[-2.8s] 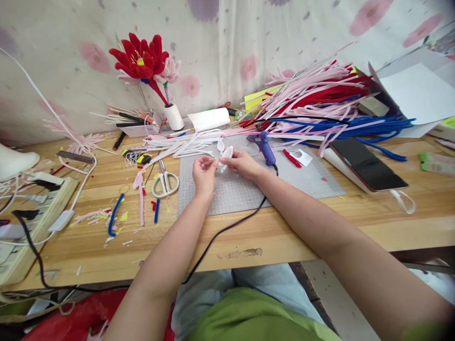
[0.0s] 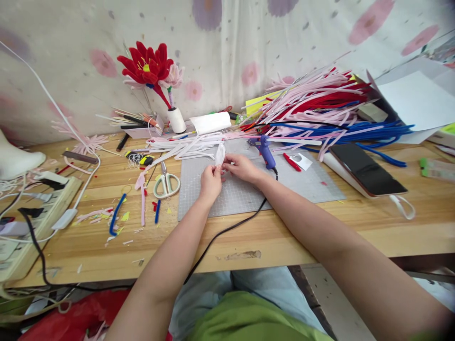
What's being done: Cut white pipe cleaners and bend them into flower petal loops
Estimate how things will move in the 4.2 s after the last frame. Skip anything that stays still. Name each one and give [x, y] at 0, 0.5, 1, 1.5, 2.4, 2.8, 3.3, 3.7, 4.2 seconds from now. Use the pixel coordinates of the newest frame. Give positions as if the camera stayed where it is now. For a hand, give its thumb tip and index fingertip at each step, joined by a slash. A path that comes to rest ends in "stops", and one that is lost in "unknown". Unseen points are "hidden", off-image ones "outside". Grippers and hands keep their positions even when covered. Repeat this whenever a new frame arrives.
left hand: [221, 165]/[221, 170] [219, 165]/[219, 168] [228, 165]/[225, 170] [228, 168]/[229, 174] [224, 169]/[225, 174] [227, 170]/[230, 172] [225, 168]/[226, 170] [220, 168]/[222, 172] [223, 170]/[225, 174]
right hand: [223, 167]/[223, 169] [222, 166]/[223, 168] [222, 162]/[223, 162] [221, 165]/[223, 166] [222, 161]/[224, 164] [219, 164]/[223, 165] [219, 159]/[225, 161] [226, 154]/[227, 144] [222, 165]/[221, 166]

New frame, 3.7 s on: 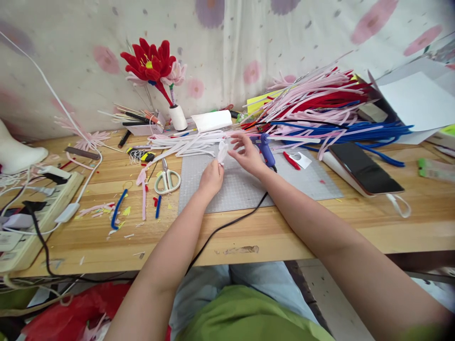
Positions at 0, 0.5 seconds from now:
right hand: [226, 151]/[228, 142] [223, 163]/[221, 164]

